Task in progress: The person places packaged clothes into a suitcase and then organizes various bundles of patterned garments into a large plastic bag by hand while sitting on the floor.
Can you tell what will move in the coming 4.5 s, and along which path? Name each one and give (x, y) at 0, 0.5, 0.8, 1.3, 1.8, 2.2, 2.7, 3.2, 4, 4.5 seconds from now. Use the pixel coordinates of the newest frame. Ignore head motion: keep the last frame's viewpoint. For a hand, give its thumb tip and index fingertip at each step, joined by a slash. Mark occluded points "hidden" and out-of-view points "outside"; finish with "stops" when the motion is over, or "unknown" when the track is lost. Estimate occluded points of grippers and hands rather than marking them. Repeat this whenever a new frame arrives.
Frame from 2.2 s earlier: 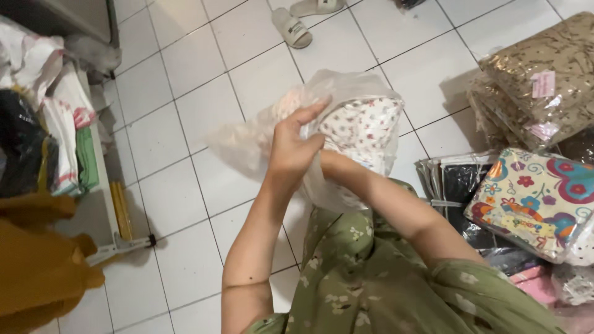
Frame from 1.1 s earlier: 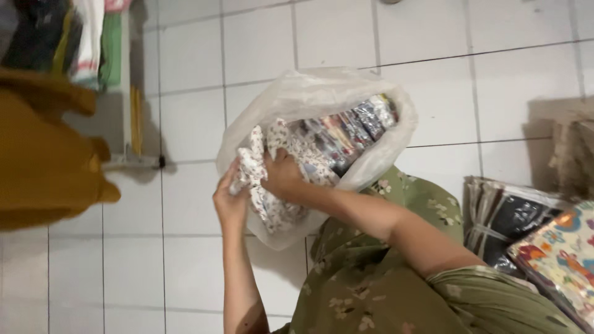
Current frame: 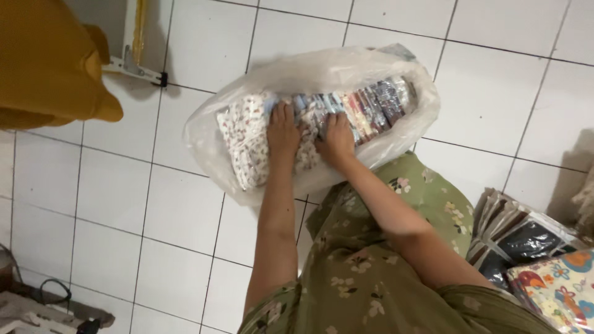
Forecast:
large translucent white plastic bag: (311, 125) (312, 131) (312, 126) (402, 84) (530, 101) (537, 109) (528, 112) (528, 112) (528, 112) (538, 109)
tied bundle of white floral garments: (263, 139) (263, 148) (272, 143) (341, 78) (486, 78) (481, 85) (474, 76) (473, 78) (474, 79) (485, 83)
row of plastic-wrapped patterned garments: (362, 111) (362, 111) (357, 114) (421, 100) (556, 127) (575, 134) (582, 136) stops
left hand: (306, 124)/(290, 107) (233, 160)/(205, 163) (238, 145)/(235, 149) (307, 67)/(303, 53) (433, 44)/(432, 35) (455, 50)/(434, 32) (494, 114)/(527, 83) (480, 117)/(505, 80) (466, 115)/(493, 81) (447, 52)/(432, 51)
right hand: (319, 141)/(331, 117) (325, 136)/(330, 134) (401, 94)/(432, 72) (518, 106)/(521, 92) outside (563, 131)/(581, 130) (460, 122)/(481, 111) (470, 116)/(486, 103) (480, 112)/(500, 107) (474, 71)/(481, 58)

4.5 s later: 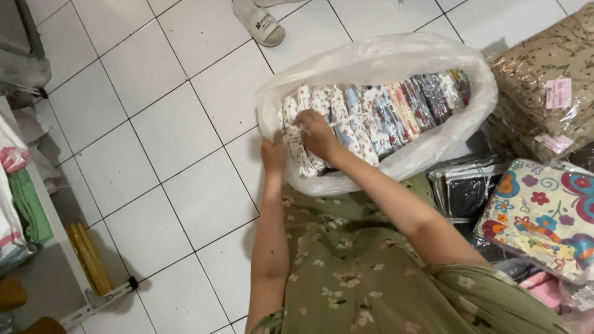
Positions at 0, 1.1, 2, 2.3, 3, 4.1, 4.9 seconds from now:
tied bundle of white floral garments: (320, 130) (331, 142) (332, 137) (323, 127) stops
colorful butterfly-print garment package: (540, 218) (540, 218) (540, 218) (540, 218) (540, 218) (540, 218) (557, 201)
row of plastic-wrapped patterned garments: (415, 107) (415, 107) (428, 99) (427, 102) (427, 107) (434, 103) (429, 106)
left hand: (280, 131)/(276, 133) (325, 146)/(313, 130) (374, 145)/(361, 121) (361, 136)/(354, 118) (366, 143)/(359, 125) (396, 131)/(401, 127) (391, 135)/(399, 128)
right hand: (306, 129)/(301, 120) (352, 134)/(366, 115) (356, 95)/(359, 91) (365, 106)/(373, 101) (391, 96)/(389, 92) (461, 136)/(469, 125) (563, 212)/(592, 199)

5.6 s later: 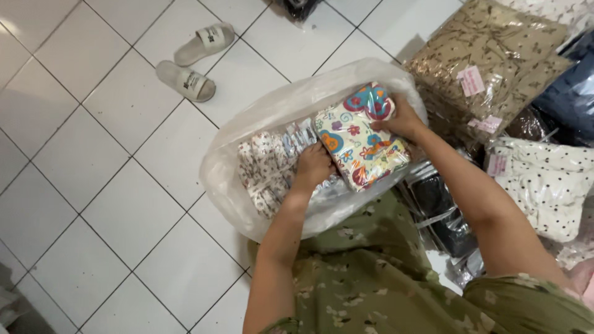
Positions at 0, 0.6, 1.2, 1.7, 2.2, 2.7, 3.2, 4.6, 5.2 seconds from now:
colorful butterfly-print garment package: (364, 135) (371, 135) (356, 120) (355, 130) (350, 134) (352, 144) (338, 151) (343, 154) (347, 160)
left hand: (335, 168)/(331, 160) (335, 172)/(331, 165) (357, 203)/(336, 182) (354, 189)/(348, 178) (366, 177)/(365, 160) (359, 192)/(360, 181) (315, 128)/(305, 122) (326, 166)/(343, 141) (332, 150)/(339, 147)
right hand: (374, 129)/(389, 99) (345, 164)/(327, 128) (323, 143)/(315, 129) (326, 145)/(317, 128) (322, 143)/(315, 126) (338, 146)/(357, 111) (341, 180)/(350, 144) (343, 119)/(337, 114) (330, 120)/(333, 112)

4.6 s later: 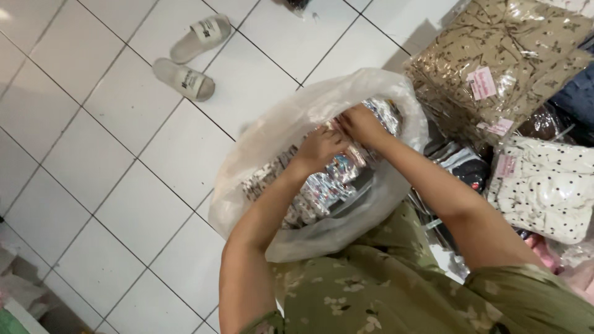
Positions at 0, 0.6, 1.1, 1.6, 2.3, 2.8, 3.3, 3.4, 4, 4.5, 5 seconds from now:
colorful butterfly-print garment package: (343, 156) (349, 160) (338, 156) (342, 157) (334, 151) (336, 159) (326, 139) (326, 135) (333, 148) (331, 150) (329, 142)
left hand: (326, 169)/(343, 145) (332, 151)/(339, 148) (347, 175)/(354, 168) (335, 169)/(340, 151) (311, 124)/(302, 125) (304, 144)/(294, 141) (298, 103)/(282, 94) (299, 106)/(280, 94) (338, 155)/(322, 130) (340, 153)/(325, 132) (349, 149)/(330, 128)
right hand: (342, 121)/(336, 115) (329, 123)/(332, 114) (321, 116)/(321, 108) (331, 126)/(333, 116) (335, 168)/(335, 145) (313, 150)/(309, 135) (317, 139)/(319, 121) (315, 131)/(314, 118) (322, 111)/(328, 110) (325, 111)/(330, 109) (387, 123)/(407, 107)

